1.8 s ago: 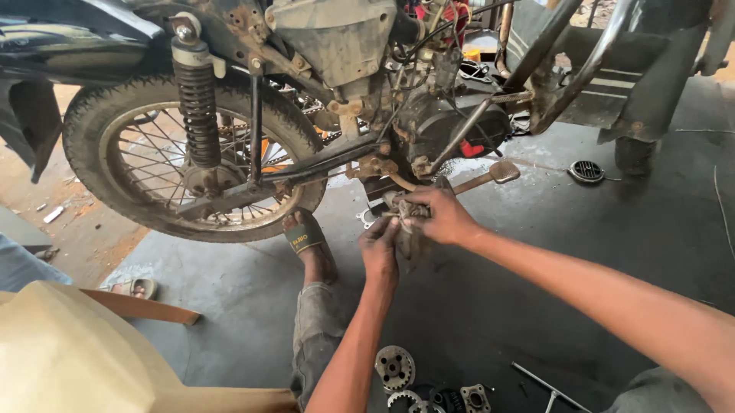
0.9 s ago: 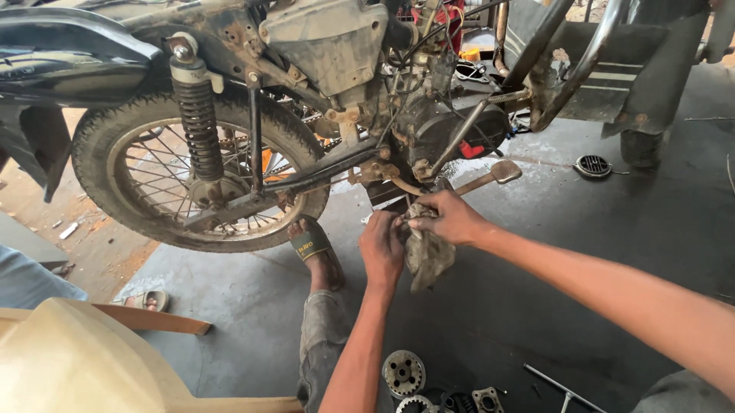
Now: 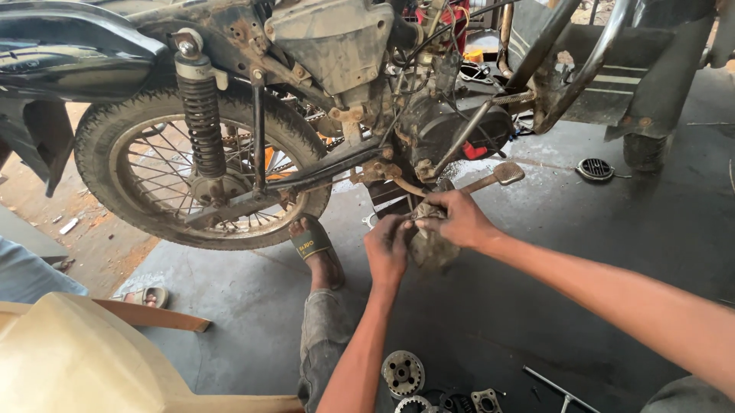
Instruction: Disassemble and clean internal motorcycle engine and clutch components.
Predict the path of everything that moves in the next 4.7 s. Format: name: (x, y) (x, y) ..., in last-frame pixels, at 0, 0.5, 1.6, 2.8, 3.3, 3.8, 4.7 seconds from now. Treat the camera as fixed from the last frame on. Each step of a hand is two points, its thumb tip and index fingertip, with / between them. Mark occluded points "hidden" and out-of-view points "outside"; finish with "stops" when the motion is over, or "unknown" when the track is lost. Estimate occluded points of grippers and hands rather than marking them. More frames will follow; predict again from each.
dirty grey rag: (432, 239) (433, 239) (432, 256) (474, 248) (484, 246) (459, 227) (462, 250)
left hand: (406, 221)/(406, 216) (405, 218)/(415, 235) (411, 224)/(412, 238) (456, 322)/(458, 317) (474, 361)/(479, 354) (481, 344)/(484, 340) (435, 243)/(433, 239)
right hand: (419, 225)/(421, 210) (424, 231)/(417, 216) (421, 239)/(418, 232) (457, 234)/(454, 212) (467, 233)/(465, 215) (458, 189)/(449, 190) (445, 256)/(448, 254)

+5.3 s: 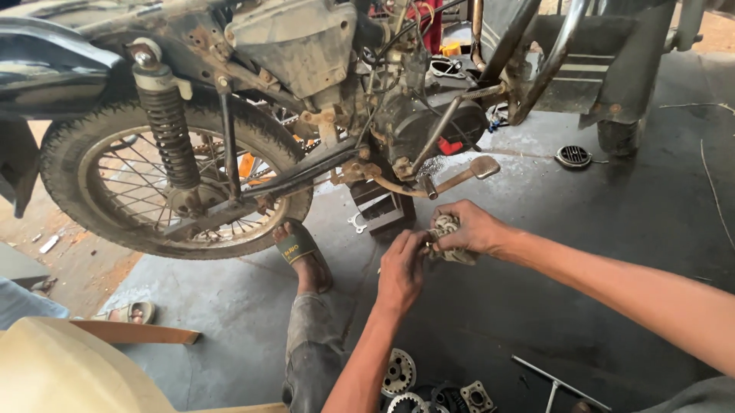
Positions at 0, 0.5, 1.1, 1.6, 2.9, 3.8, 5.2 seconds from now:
dirty grey rag: (450, 240) (433, 245) (453, 252) (446, 246) (445, 238) (447, 231) (446, 247)
left hand: (423, 249)/(428, 234) (414, 239)/(417, 249) (419, 245)/(422, 235) stops
right hand: (437, 248)/(436, 235) (434, 252)/(424, 240) (435, 248)/(436, 252) (428, 247)/(427, 240) (433, 248)/(429, 235) (437, 243)/(429, 228) (427, 248)/(426, 238)

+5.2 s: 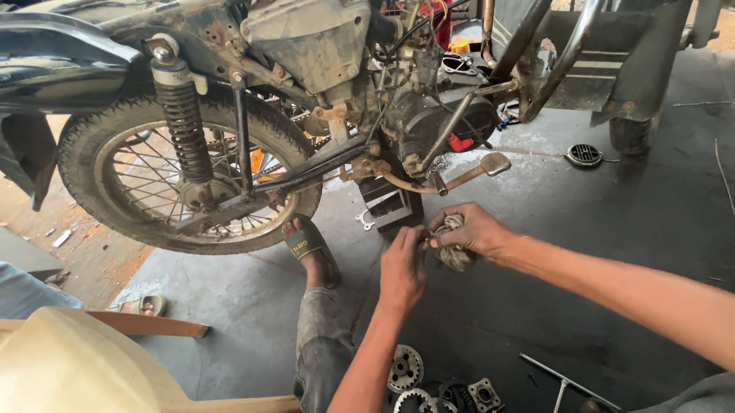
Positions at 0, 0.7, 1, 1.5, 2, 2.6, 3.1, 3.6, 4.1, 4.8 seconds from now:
dirty grey rag: (454, 243) (445, 234) (444, 232) (448, 236) (450, 219) (441, 230) (445, 230) (443, 239) (446, 241) (487, 255)
small metal bolt: (427, 239) (421, 238) (424, 236) (421, 236) (391, 234) (416, 236) (412, 234) (418, 243) (430, 248) hidden
left hand: (423, 245)/(426, 230) (419, 238)/(418, 238) (416, 230)/(423, 244) (418, 236)/(418, 229) (383, 227)/(395, 244) (416, 234)/(418, 228) (407, 236)/(406, 225) (413, 233)/(421, 248) (422, 236)/(424, 258) (476, 349)/(473, 349)
right hand: (434, 245)/(433, 234) (433, 245)/(435, 232) (433, 246)/(431, 233) (431, 243)/(431, 234) (437, 226)/(432, 209) (433, 239)/(429, 229) (433, 223)/(428, 214) (431, 248)/(424, 235) (452, 246)/(432, 238) (494, 258)/(480, 251)

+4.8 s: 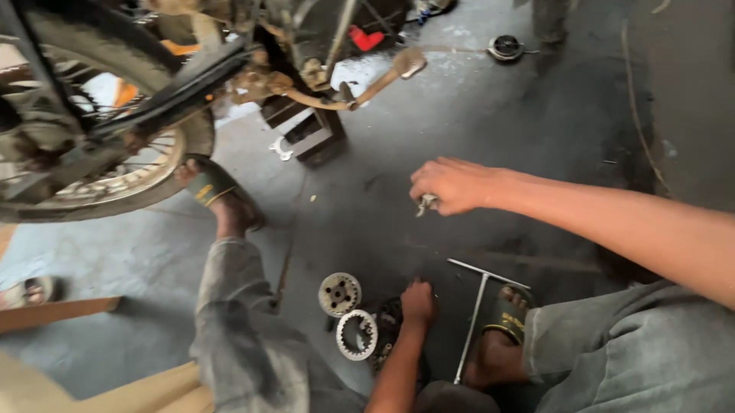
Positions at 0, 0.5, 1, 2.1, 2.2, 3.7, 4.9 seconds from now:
dirty grey rag: (427, 204) (429, 202) (421, 200) (408, 208) (408, 213) (400, 220) (400, 230)
small metal bolt: hidden hidden (359, 208) (320, 199) (316, 198) (358, 222) (356, 228)
left hand: (432, 294)/(428, 294) (448, 284)/(446, 284) (360, 216)/(362, 210) (322, 203)/(321, 200) (319, 202)/(319, 199) (361, 221)/(356, 209) (358, 225)/(355, 210)
right hand: (435, 206)/(419, 201) (405, 201)/(413, 184) (399, 180)/(411, 179) (403, 169)/(382, 174) (409, 187)/(392, 183) (388, 198)/(374, 199) (384, 202)/(371, 206)

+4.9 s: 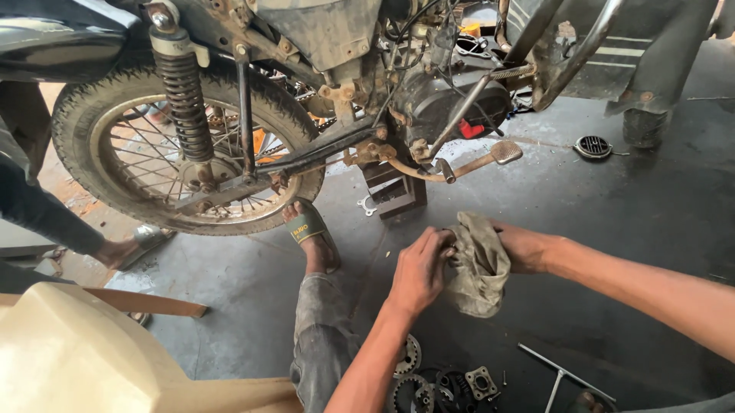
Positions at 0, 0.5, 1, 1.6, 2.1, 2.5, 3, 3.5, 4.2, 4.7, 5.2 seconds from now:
dirty grey rag: (477, 265) (471, 263) (458, 259) (465, 253) (472, 252) (463, 254) (458, 250) (467, 280) (457, 279) (456, 290) (452, 268)
left hand: (449, 250)/(451, 235) (453, 243)/(443, 246) (437, 241)/(443, 259) (445, 251)/(446, 241) (440, 238)/(434, 230) (437, 251)/(445, 235) (437, 240)/(442, 244) (436, 251)/(440, 237) (438, 255)/(447, 260) (434, 261)/(441, 246) (448, 255)/(448, 249)
right hand: (467, 237)/(452, 238) (469, 253)/(456, 239) (473, 275)/(462, 265) (469, 243)/(457, 227) (476, 245)/(457, 235) (475, 244)/(457, 230) (470, 258)/(457, 247) (456, 240)/(454, 246) (464, 252)/(454, 242) (454, 251)/(442, 254) (472, 260)/(467, 257)

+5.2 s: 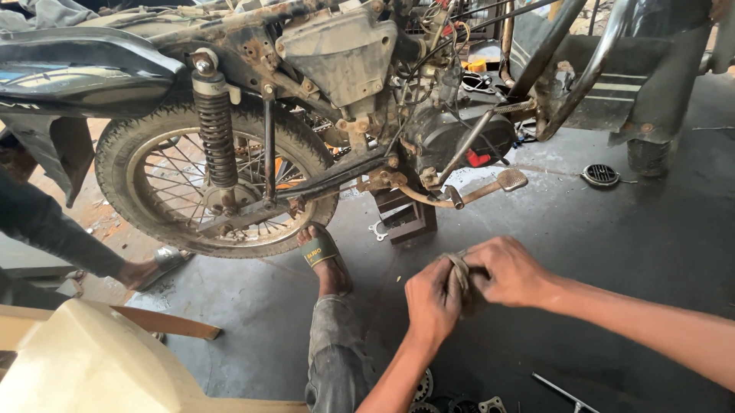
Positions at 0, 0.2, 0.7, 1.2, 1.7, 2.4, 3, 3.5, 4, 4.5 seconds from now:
dirty grey rag: (461, 283) (470, 307) (464, 307) (476, 308) (466, 305) (458, 304) (464, 298) (474, 290) (466, 295) (468, 306)
left hand: (456, 270)/(456, 264) (451, 269)/(454, 271) (452, 267)/(453, 260) (451, 274)/(455, 261) (453, 268)/(454, 270) (442, 276)/(452, 254) (447, 255)/(455, 271) (447, 269)/(461, 248) (450, 278)/(460, 255) (449, 260)/(453, 271)
right hand: (479, 276)/(474, 272) (477, 276)/(476, 271) (463, 275)/(454, 276) (463, 270)/(450, 273) (478, 280)/(465, 272) (462, 269)/(459, 273) (480, 274)/(471, 266) (475, 265)/(469, 269) (479, 269)/(479, 265) (474, 263)/(465, 251)

